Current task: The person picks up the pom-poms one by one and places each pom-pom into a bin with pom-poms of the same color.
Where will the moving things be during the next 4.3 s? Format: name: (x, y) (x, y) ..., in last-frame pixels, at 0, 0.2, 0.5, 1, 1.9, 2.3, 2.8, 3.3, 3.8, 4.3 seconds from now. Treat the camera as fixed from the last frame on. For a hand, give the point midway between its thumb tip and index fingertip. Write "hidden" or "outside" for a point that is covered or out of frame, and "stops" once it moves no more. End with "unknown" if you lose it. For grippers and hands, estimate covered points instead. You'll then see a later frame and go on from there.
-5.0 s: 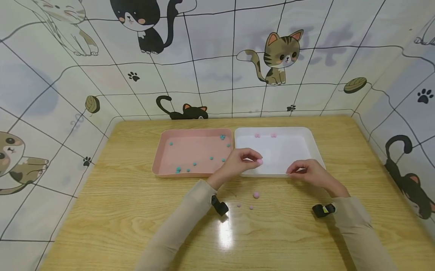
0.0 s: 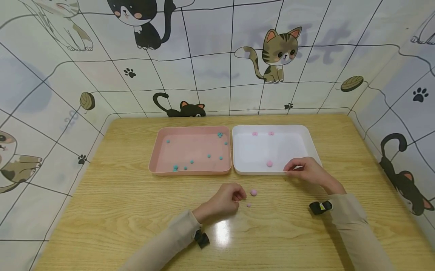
small lilac pom-pom: hidden hidden hidden (256, 175) (266, 154) (269, 145) (267, 137) (267, 136) (272, 134) (279, 158)
left hand: (241, 202) (242, 201) (246, 194) (257, 177) (268, 154) (271, 145) (270, 137) (270, 136) (275, 133) (274, 132)

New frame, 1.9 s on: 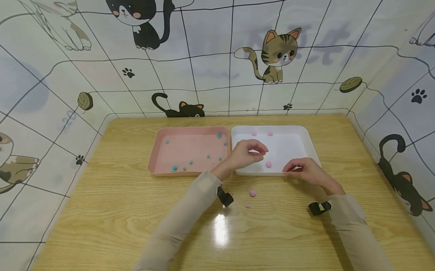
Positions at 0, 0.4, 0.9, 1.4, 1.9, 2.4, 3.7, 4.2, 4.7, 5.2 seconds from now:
small lilac pom-pom: (265, 155) (268, 146) (267, 138) (267, 137) (271, 135) (278, 159) stops
left hand: (268, 155) (271, 146) (269, 138) (270, 136) (275, 133) (273, 133) (263, 183) (262, 188) (261, 192) (260, 193)

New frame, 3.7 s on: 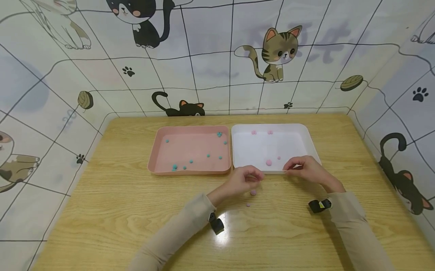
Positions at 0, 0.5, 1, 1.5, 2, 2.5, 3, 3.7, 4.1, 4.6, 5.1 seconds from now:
large pink pom-pom: (253, 192) (253, 192) (254, 191) (253, 191) (258, 182) (261, 162) (263, 149) (268, 135) (270, 132) (269, 132) (267, 156)
left hand: (264, 182) (262, 187) (261, 191) (260, 191) (264, 182) (264, 162) (268, 148) (274, 133) (274, 129) (273, 129) (271, 131)

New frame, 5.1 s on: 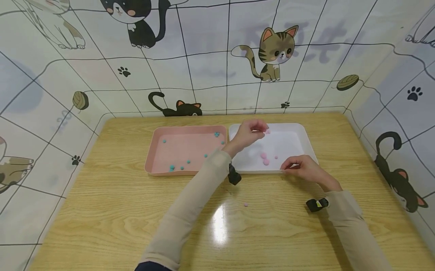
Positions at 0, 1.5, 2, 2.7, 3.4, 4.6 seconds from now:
left hand: (269, 131) (264, 158) (266, 172) (261, 192) (254, 201) (252, 201)

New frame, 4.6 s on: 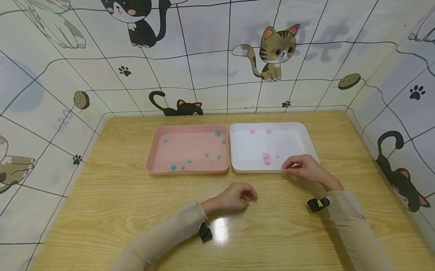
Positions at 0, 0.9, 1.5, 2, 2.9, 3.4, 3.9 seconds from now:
small pink pom-pom: hidden hidden (261, 172) (261, 154) (263, 132) stops
left hand: (253, 201) (259, 193) (263, 171) (264, 153) (266, 130) (268, 126) (268, 127)

